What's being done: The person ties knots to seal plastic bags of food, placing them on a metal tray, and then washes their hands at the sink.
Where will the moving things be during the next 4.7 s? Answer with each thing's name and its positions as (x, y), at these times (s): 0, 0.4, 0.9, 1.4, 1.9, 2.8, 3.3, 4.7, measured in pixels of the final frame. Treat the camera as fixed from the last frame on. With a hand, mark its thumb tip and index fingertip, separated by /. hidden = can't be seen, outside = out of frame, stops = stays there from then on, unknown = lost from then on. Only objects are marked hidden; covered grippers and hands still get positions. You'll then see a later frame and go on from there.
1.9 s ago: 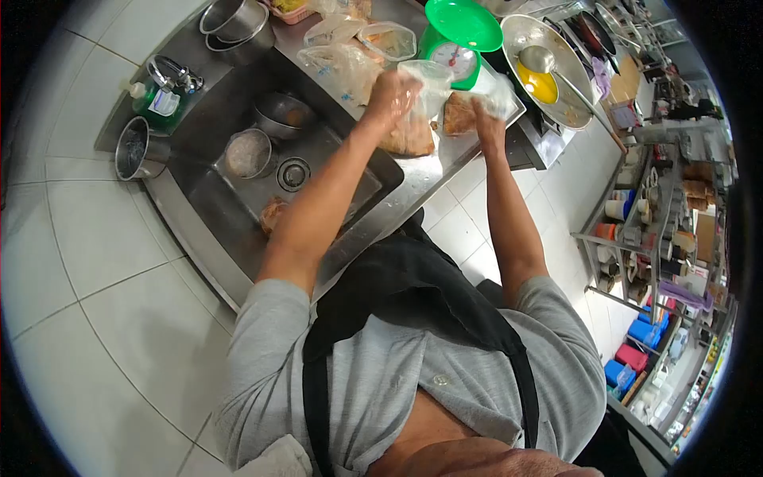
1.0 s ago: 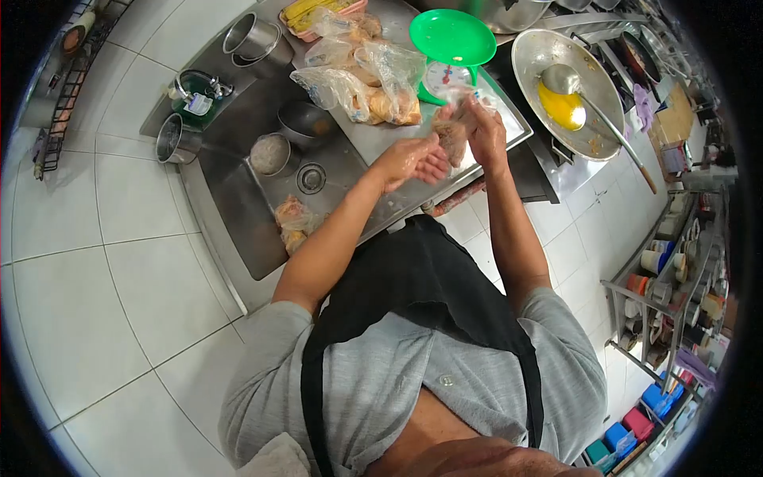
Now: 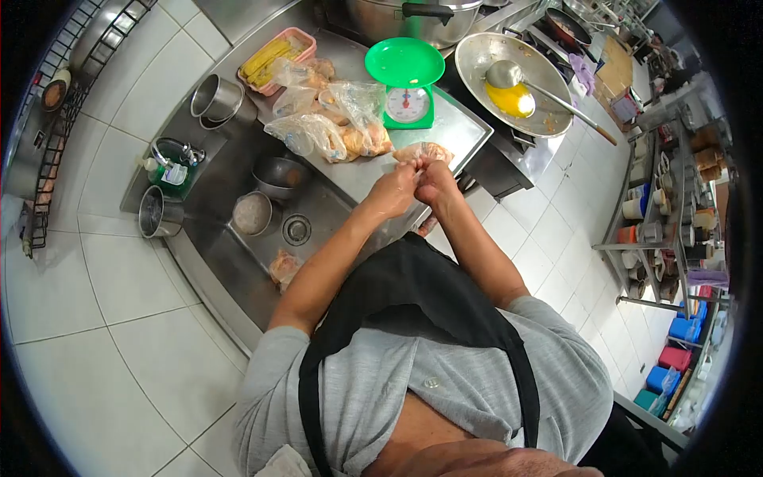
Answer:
clear plastic bag of food: (424, 154) (395, 123) (410, 184) (412, 171) (420, 170) (414, 176) (430, 154) (444, 146)
clear plastic bag of food: (368, 129) (368, 129) (368, 129) (368, 129) (368, 129) (368, 129) (361, 131) (403, 139)
left hand: (416, 177)/(412, 175) (379, 154)/(386, 156) (417, 162)/(418, 169) (410, 183)/(417, 175) (412, 177)/(415, 172) (411, 175)/(415, 161) (365, 96)/(360, 92) (371, 151)/(406, 165)
right hand: (421, 157)/(415, 158) (409, 149)/(398, 141) (416, 174)/(419, 179) (411, 168)/(420, 176) (416, 166)/(420, 173) (414, 161)/(417, 168) (419, 144)/(427, 119) (370, 151)/(372, 139)

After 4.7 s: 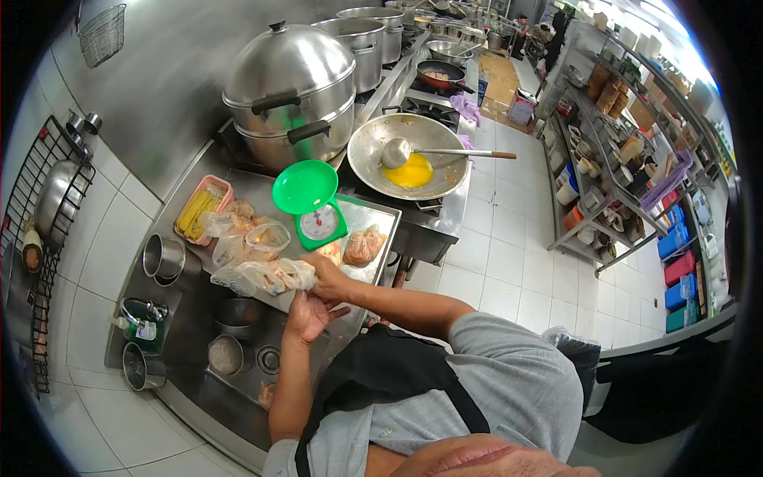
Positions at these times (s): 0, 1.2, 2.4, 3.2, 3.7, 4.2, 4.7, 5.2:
clear plastic bag of food: (320, 260) (296, 243) (328, 297) (335, 306) (336, 305) (337, 304) (321, 260) (321, 260)
clear plastic bag of food: (256, 278) (256, 278) (256, 278) (256, 278) (256, 278) (256, 278) (265, 276) (280, 286)
left hand: (299, 279)/(331, 279) (290, 299)/(301, 297) (327, 291)/(326, 283) (324, 289)/(320, 282) (320, 287)/(319, 285) (324, 289)/(322, 281) (255, 267)/(250, 269) (303, 308)/(291, 288)
right hand: (297, 280)/(296, 268) (297, 270)/(298, 277) (330, 288)/(333, 289) (330, 281)/(325, 279) (330, 285)/(323, 282) (331, 275)/(332, 274) (301, 285)/(292, 260) (269, 267)/(269, 280)

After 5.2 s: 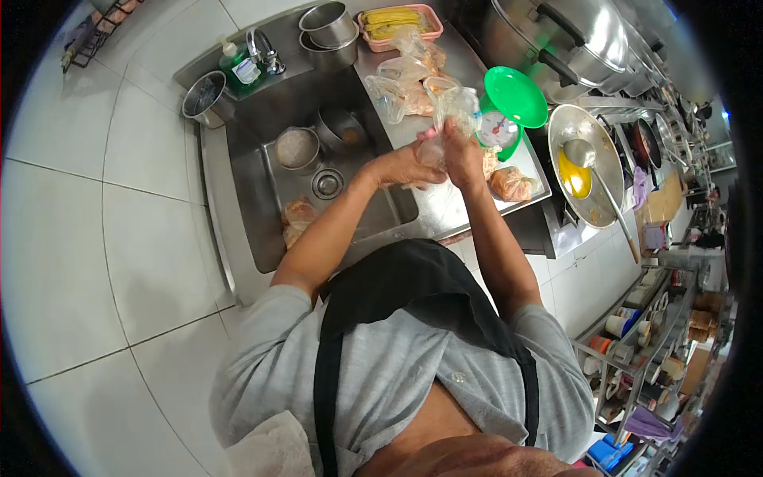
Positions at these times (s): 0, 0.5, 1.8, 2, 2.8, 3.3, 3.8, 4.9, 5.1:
clear plastic bag of food: (439, 143) (439, 149) (453, 156) (463, 110) (450, 178) (451, 185) (460, 174) (483, 190) (483, 190)
clear plastic bag of food: (408, 95) (408, 95) (408, 95) (408, 95) (408, 95) (408, 95) (408, 95) (448, 158) (445, 158)
left hand: (439, 179)/(440, 153) (442, 180)/(436, 144) (444, 177)/(440, 174) (420, 156)/(426, 166) (446, 188)/(453, 184) (450, 179)/(449, 172) (449, 153)/(449, 131) (450, 192)/(455, 168) (449, 192)/(454, 164)
right hand: (451, 121)/(436, 129) (453, 106)/(448, 127) (450, 151)/(442, 150) (455, 130)/(439, 137) (456, 177)/(456, 182) (459, 183)/(454, 181) (497, 168)/(496, 170) (462, 113)/(446, 133) (456, 112)/(443, 134)

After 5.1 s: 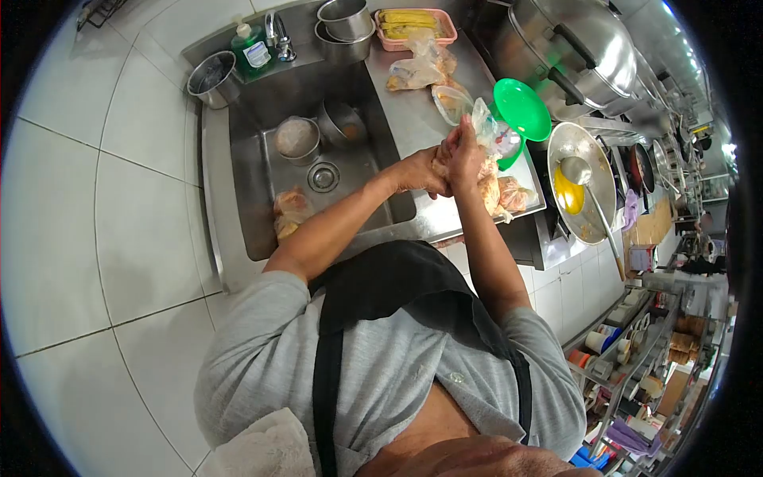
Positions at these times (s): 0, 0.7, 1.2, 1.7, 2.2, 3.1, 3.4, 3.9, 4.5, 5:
clear plastic bag of food: (451, 161) (440, 169) (430, 150) (420, 164) (444, 180) (447, 188) (456, 173) (452, 192) stops
clear plastic bag of food: (452, 103) (452, 103) (452, 103) (452, 103) (452, 103) (452, 103) (452, 103) (466, 95) (488, 126) (473, 118)
left hand: (452, 194)/(459, 167) (442, 143)/(453, 149) (430, 165)/(426, 159) (434, 138)/(433, 137) (438, 185)/(447, 182) (446, 184)/(452, 173) (444, 180)/(454, 168) (465, 66)/(466, 65) (454, 166)/(463, 122) (449, 150)/(444, 130)
right hand: (467, 117)/(451, 137) (421, 157)/(427, 155) (434, 145)/(422, 142) (437, 156)/(443, 156) (449, 176)/(452, 180) (446, 181)/(446, 183) (468, 172)/(464, 177) (502, 171)/(503, 167) (483, 123)/(469, 122) (458, 120)/(450, 121)

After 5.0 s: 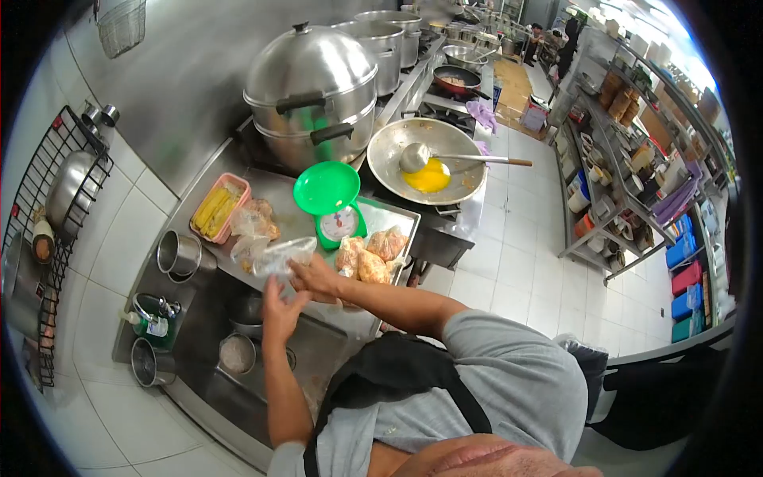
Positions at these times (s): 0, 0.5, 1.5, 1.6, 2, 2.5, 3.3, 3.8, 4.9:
clear plastic bag of food: (286, 262) (280, 293) (300, 294) (315, 287) (315, 277) (329, 294) (324, 261) (335, 249) (335, 249)
clear plastic bag of food: (248, 252) (248, 252) (248, 252) (248, 252) (248, 252) (248, 252) (248, 252) (272, 268) (291, 282)
left hand: (302, 290)/(289, 279) (280, 285)/(288, 288) (283, 278)/(282, 279) (295, 275)/(295, 277) (315, 297)/(314, 291) (311, 284)/(305, 277) (279, 265)/(263, 253) (252, 245)/(249, 248) (312, 304)/(307, 298)
right hand: (288, 263)/(288, 267) (306, 339)/(286, 321) (295, 291)/(299, 281) (304, 276)/(311, 272) (315, 279)/(319, 281) (319, 274)/(316, 278) (322, 252)/(324, 249) (267, 295)/(270, 277) (285, 284)/(284, 279)

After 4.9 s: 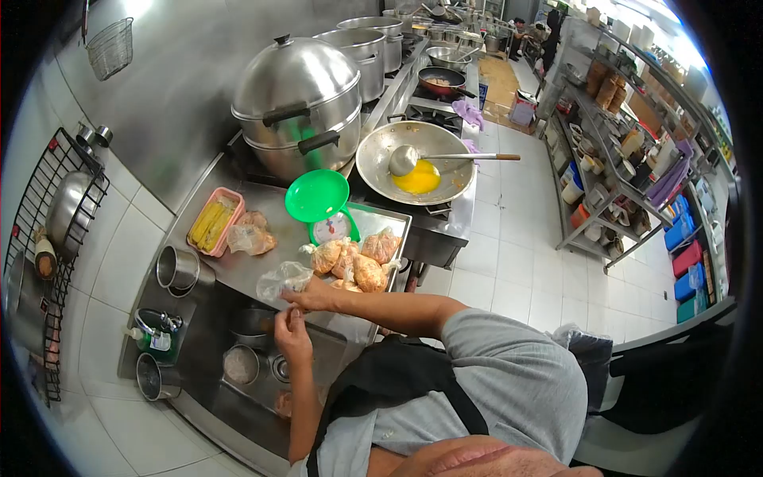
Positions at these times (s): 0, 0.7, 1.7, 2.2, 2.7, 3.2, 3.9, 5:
clear plastic bag of food: (287, 289) (302, 305) (309, 312) (311, 315) (309, 319) (313, 310) (309, 281) (309, 281)
clear plastic bag of food: (250, 240) (250, 240) (250, 240) (250, 240) (250, 240) (250, 240) (251, 243) (271, 298)
left hand: (308, 309)/(303, 304) (299, 303)/(297, 296) (299, 288)/(300, 287) (307, 305)/(308, 298) (307, 292)/(301, 291) (316, 297)/(310, 284) (238, 226)/(236, 226) (283, 315)/(296, 313)
right hand: (280, 290)/(279, 286) (286, 295)/(285, 303) (303, 289)/(309, 298) (314, 290)/(319, 291) (317, 287)/(312, 286) (317, 288)/(319, 285) (305, 261)/(303, 254) (283, 305)/(275, 299)

